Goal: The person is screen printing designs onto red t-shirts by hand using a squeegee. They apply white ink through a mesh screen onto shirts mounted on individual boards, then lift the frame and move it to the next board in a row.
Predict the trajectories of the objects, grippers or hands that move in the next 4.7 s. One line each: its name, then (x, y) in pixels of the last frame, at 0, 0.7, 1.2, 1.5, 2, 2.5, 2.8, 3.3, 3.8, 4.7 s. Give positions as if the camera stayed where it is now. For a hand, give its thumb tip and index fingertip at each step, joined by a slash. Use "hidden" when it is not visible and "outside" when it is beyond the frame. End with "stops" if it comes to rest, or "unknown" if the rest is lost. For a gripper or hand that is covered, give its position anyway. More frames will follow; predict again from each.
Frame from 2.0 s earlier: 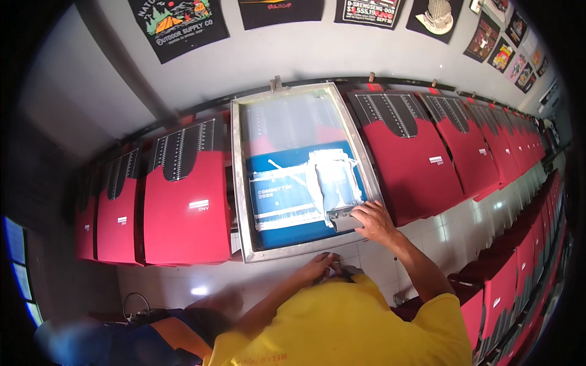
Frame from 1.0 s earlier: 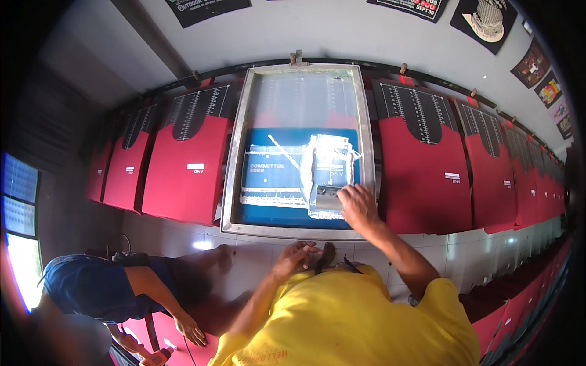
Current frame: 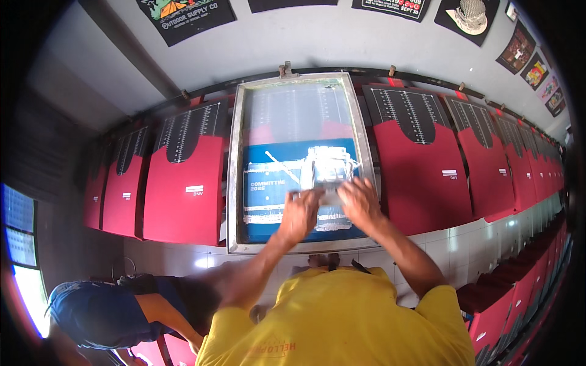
metal-framed mesh printing screen: (300, 160) (302, 156) (303, 155) (362, 156) (402, 156) (400, 153) (396, 153) (405, 152) stops
metal squeegee with green blade: (330, 193) (463, 218) (463, 218) (463, 218) (463, 218) (463, 218) (463, 218) (463, 218) (460, 217) (458, 206)
left hand: (314, 205)/(322, 192) (228, 209)/(218, 201) (223, 206)/(228, 225) (290, 214)/(293, 231) (357, 207)/(351, 218) (355, 203)/(352, 211) (352, 204)/(349, 209) (381, 208)/(378, 202) (449, 226)/(453, 214) (442, 220)/(450, 206)
right hand: (344, 202)/(339, 190) (370, 212)/(380, 201) (383, 204)/(384, 197) (435, 207)/(435, 201) (466, 201)/(465, 197) (464, 196)/(462, 192) (461, 196)/(459, 192) (462, 216)/(468, 198) (459, 222)/(457, 213) (457, 210)/(455, 205)

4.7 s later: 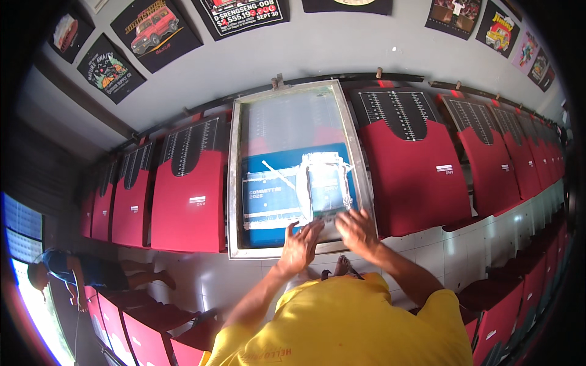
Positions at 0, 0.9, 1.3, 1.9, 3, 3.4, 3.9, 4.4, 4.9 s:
metal squeegee with green blade: (330, 224) (332, 240) (332, 240) (332, 240) (332, 240) (328, 238) (331, 240) (323, 181) (324, 237)
left hand: (313, 240)/(321, 224) (229, 216)/(232, 225) (218, 217)/(220, 234) (237, 212)/(240, 222) (230, 211)/(233, 213) (237, 213)/(239, 206) (316, 252)/(321, 236) (310, 190)/(312, 180) (306, 257)/(311, 245)
right hand: (342, 228)/(338, 222) (368, 207)/(373, 200) (372, 206)/(372, 196) (383, 209)/(383, 202) (365, 205)/(367, 196) (331, 250)/(335, 225) (342, 250)/(338, 235) (337, 182)/(332, 180) (329, 251)/(328, 245)

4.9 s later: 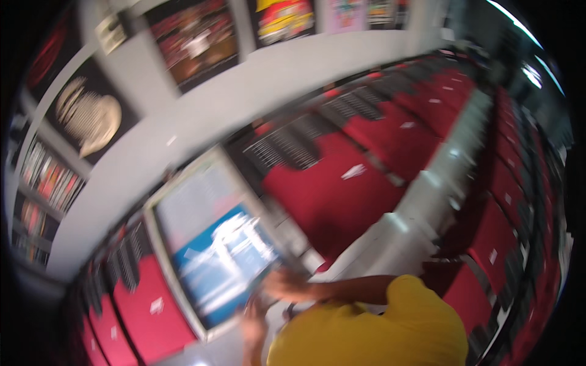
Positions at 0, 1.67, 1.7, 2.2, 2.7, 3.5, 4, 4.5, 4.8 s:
metal-framed mesh printing screen: (215, 240) (285, 193) (291, 189) (310, 177) (308, 177) (310, 174) (314, 177) stops
metal squeegee with green blade: (266, 285) (378, 206) (378, 206) (378, 206) (378, 206) (378, 206) (366, 198) (325, 167) (338, 189)
left hand: (261, 310)/(258, 298) (263, 271)/(268, 274) (270, 267)/(274, 270) (287, 242)/(286, 250) (284, 246)/(286, 250) (309, 242)/(306, 245) (377, 227)/(383, 230) (375, 236)/(376, 236) (376, 234)/(378, 232)
right hand: (275, 294)/(271, 291) (372, 189)/(368, 183) (377, 186)/(373, 180) (385, 168)/(380, 165) (382, 172)/(378, 169) (387, 190)/(382, 174) (382, 195)/(378, 187) (345, 161)/(344, 154) (363, 178)/(360, 170)

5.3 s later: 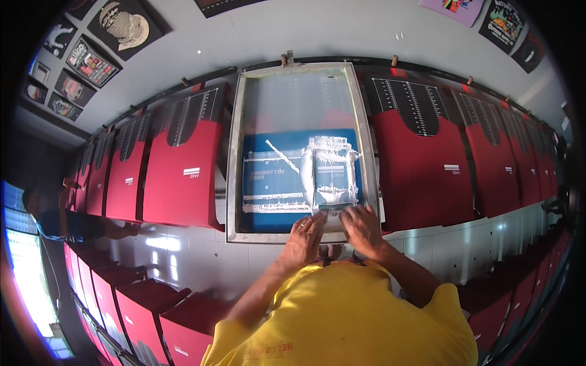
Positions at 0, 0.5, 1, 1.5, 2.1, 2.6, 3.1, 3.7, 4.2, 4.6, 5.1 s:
metal-framed mesh printing screen: (300, 149) (300, 149) (300, 149) (301, 144) (324, 147) (414, 155) (413, 147) (408, 145) (418, 145) (428, 147) (428, 147)
metal squeegee with green blade: (333, 218) (329, 155) (333, 226) (460, 219) (460, 219) (460, 219) (460, 219) (460, 219) (460, 219) (457, 207) (450, 183)
left hand: (319, 232)/(324, 215) (315, 157)/(320, 149) (317, 249)/(323, 234) (228, 198)/(225, 202) (240, 201)/(240, 220) (357, 208)/(355, 219) (361, 193)/(356, 207) (352, 196)/(348, 200) (372, 197)/(369, 191) (452, 217)/(456, 204) (441, 191)/(449, 180)
right hand: (347, 226)/(344, 217) (343, 157)/(340, 154) (337, 244)/(340, 226) (373, 203)/(378, 194) (403, 202)/(404, 195) (471, 207)/(471, 201) (468, 193)/(467, 188) (463, 195)/(462, 190) (466, 215)/(471, 198) (461, 213)/(460, 205) (456, 187)/(454, 183)

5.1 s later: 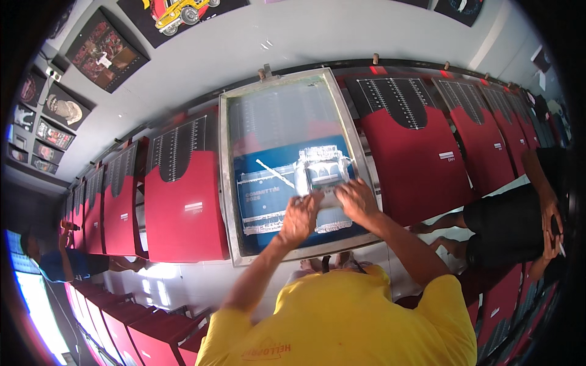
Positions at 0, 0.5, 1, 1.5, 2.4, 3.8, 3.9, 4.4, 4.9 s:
metal squeegee with green blade: (329, 197) (333, 216) (335, 232) (337, 236) (337, 236) (337, 236) (337, 236) (336, 227) (329, 191)
left hand: (313, 208)/(321, 194) (320, 231)/(325, 217) (319, 255)/(319, 236) (225, 226)/(227, 237) (229, 221)/(237, 229) (231, 217)/(230, 217) (230, 219)/(226, 214) (320, 243)/(325, 225) (318, 202)/(319, 189)
right hand: (343, 198)/(340, 194) (347, 218)/(342, 209) (346, 244)/(348, 222) (372, 199)/(373, 192) (386, 203)/(386, 197) (377, 201)/(383, 192) (365, 214)/(375, 197) (351, 238)/(344, 224) (344, 194)/(340, 187)

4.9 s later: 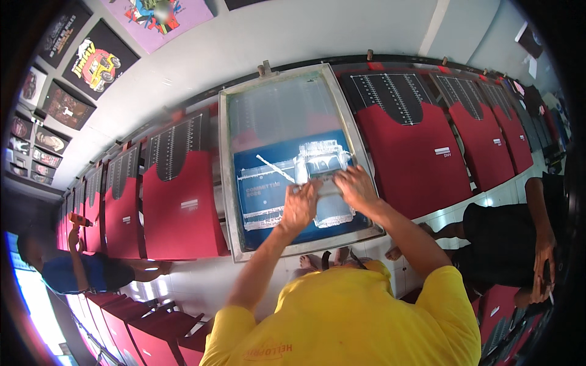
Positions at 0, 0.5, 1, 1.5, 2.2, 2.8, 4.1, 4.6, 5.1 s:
metal squeegee with green blade: (327, 185) (334, 218) (339, 230) (339, 230) (339, 230) (339, 230) (337, 226) (328, 170) (330, 173)
left hand: (318, 196)/(318, 183) (324, 236)/(327, 220) (303, 236)/(297, 219) (222, 214)/(227, 224) (228, 210)/(232, 218) (233, 202)/(234, 210) (292, 258)/(300, 261) (307, 243)/(310, 250) (308, 255)/(315, 253)
right hand: (342, 185)/(337, 179) (350, 224)/(344, 214) (358, 219)/(364, 198) (373, 193)/(375, 187) (381, 199)/(381, 189) (382, 196)/(382, 188) (350, 244)/(341, 225) (341, 182)/(340, 174) (343, 184)/(344, 171)

